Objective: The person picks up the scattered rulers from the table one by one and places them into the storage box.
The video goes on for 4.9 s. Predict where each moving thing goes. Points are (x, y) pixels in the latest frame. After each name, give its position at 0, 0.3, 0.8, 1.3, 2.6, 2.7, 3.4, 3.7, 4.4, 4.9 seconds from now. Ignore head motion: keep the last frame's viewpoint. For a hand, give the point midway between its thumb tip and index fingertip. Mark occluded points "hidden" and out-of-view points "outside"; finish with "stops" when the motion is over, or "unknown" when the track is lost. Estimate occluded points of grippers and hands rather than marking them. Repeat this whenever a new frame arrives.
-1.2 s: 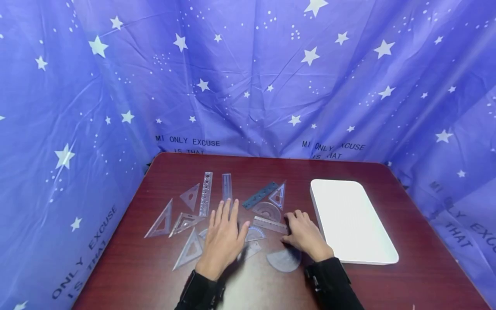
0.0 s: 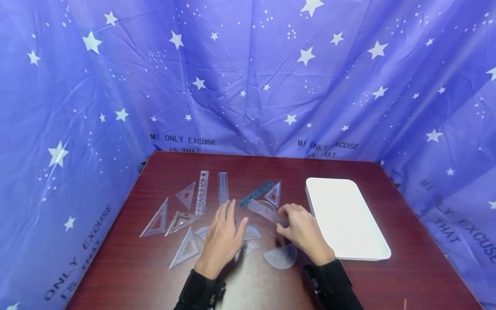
short clear ruler: (267, 213) (265, 210) (262, 215) (264, 223) (335, 190) (333, 191) (326, 188) (327, 187) hidden hidden
left hand: (243, 210) (251, 211) (250, 209) (253, 211) (252, 224) (253, 225) (249, 228) (244, 228) (227, 206) (228, 202)
right hand: (283, 220) (279, 218) (272, 225) (268, 219) (333, 191) (331, 192) (330, 194) (331, 187) (313, 205) (312, 231)

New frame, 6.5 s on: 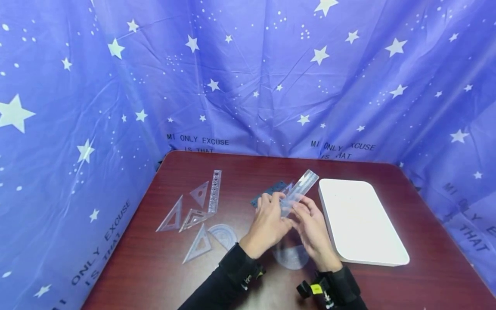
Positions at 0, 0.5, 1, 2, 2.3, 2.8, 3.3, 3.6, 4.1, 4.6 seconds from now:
long clear bluish ruler: (296, 195) (299, 198) (322, 196) (355, 203) (356, 213) (363, 220) stops
left hand: (289, 210) (292, 213) (289, 217) (275, 221) (275, 222) (277, 223) (273, 225) (266, 223) (237, 199) (222, 195)
right hand: (299, 201) (301, 204) (327, 194) (361, 202) (363, 206) (367, 210) (369, 209) (363, 197) (339, 208) (317, 236)

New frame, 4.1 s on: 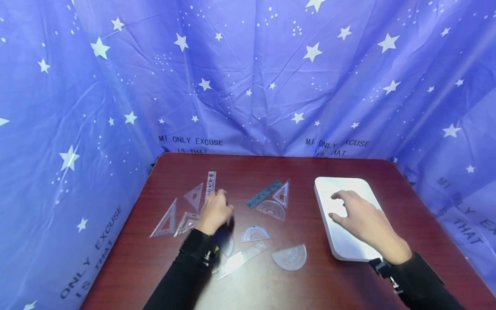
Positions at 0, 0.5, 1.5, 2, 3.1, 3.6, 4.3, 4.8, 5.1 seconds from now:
clear stencil ruler with holes: (210, 190) (210, 190) (230, 178) (261, 181) (287, 204) (311, 210) (343, 190) (345, 197) (342, 198)
left hand: (232, 200) (217, 197) (230, 189) (256, 195) (283, 219) (274, 224) (264, 228) (261, 231) (260, 232)
right hand: (335, 207) (313, 237) (307, 227) (292, 207) (288, 209) (314, 209) (345, 189) (349, 198) (347, 199)

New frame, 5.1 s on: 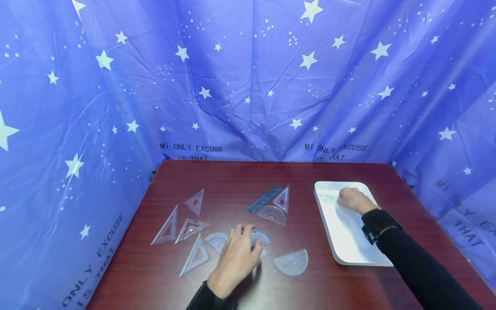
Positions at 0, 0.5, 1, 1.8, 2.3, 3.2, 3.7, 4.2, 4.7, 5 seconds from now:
teal ruler: (265, 199) (265, 199) (265, 199) (265, 198) (264, 199) (286, 218) (286, 232) (287, 240) (306, 228) (329, 202)
left hand: (261, 236) (260, 235) (254, 229) (259, 210) (257, 210) (272, 221) (282, 232) (283, 234) (265, 221) (246, 223)
right hand: (347, 202) (347, 204) (348, 201) (313, 246) (314, 256) (307, 218) (302, 228) (301, 239) (318, 227) (338, 201)

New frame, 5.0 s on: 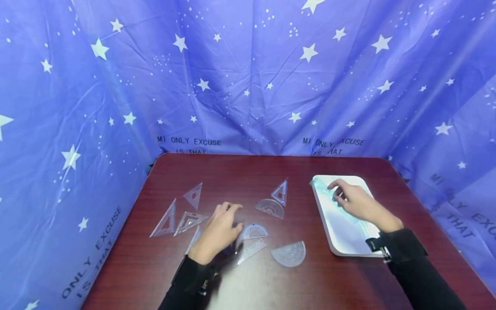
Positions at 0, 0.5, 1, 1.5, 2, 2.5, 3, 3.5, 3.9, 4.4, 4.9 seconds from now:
teal ruler: (332, 195) (341, 192) (344, 198) (344, 200) (351, 199) stops
wide clear ruler: (246, 252) (246, 252) (246, 252) (246, 251) (249, 254) (252, 238) (270, 223) (280, 221) (283, 219) (310, 202) (350, 182)
left hand: (246, 216) (233, 230) (245, 252) (243, 255) (246, 256) (251, 241) (270, 223) (278, 220) (279, 220) (278, 232) (258, 235)
right hand: (336, 195) (347, 193) (347, 195) (349, 196) (348, 188) (335, 188) (299, 210) (284, 216) (284, 215) (309, 199) (346, 181)

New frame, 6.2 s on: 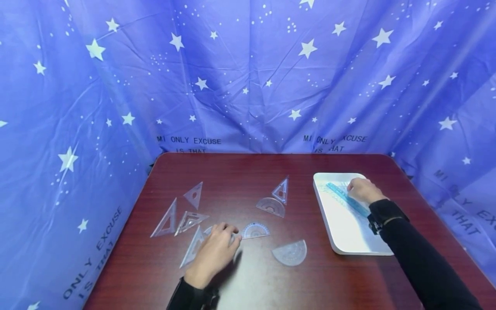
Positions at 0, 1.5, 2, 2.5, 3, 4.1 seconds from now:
long clear set square: (167, 220) (167, 215) (167, 216) (172, 216) (216, 212) (268, 224)
left hand: (243, 237) (173, 215) (170, 218) (178, 213) (222, 210) (275, 222)
right hand: (356, 193) (324, 234) (327, 239) (323, 234) (301, 220) (275, 218)

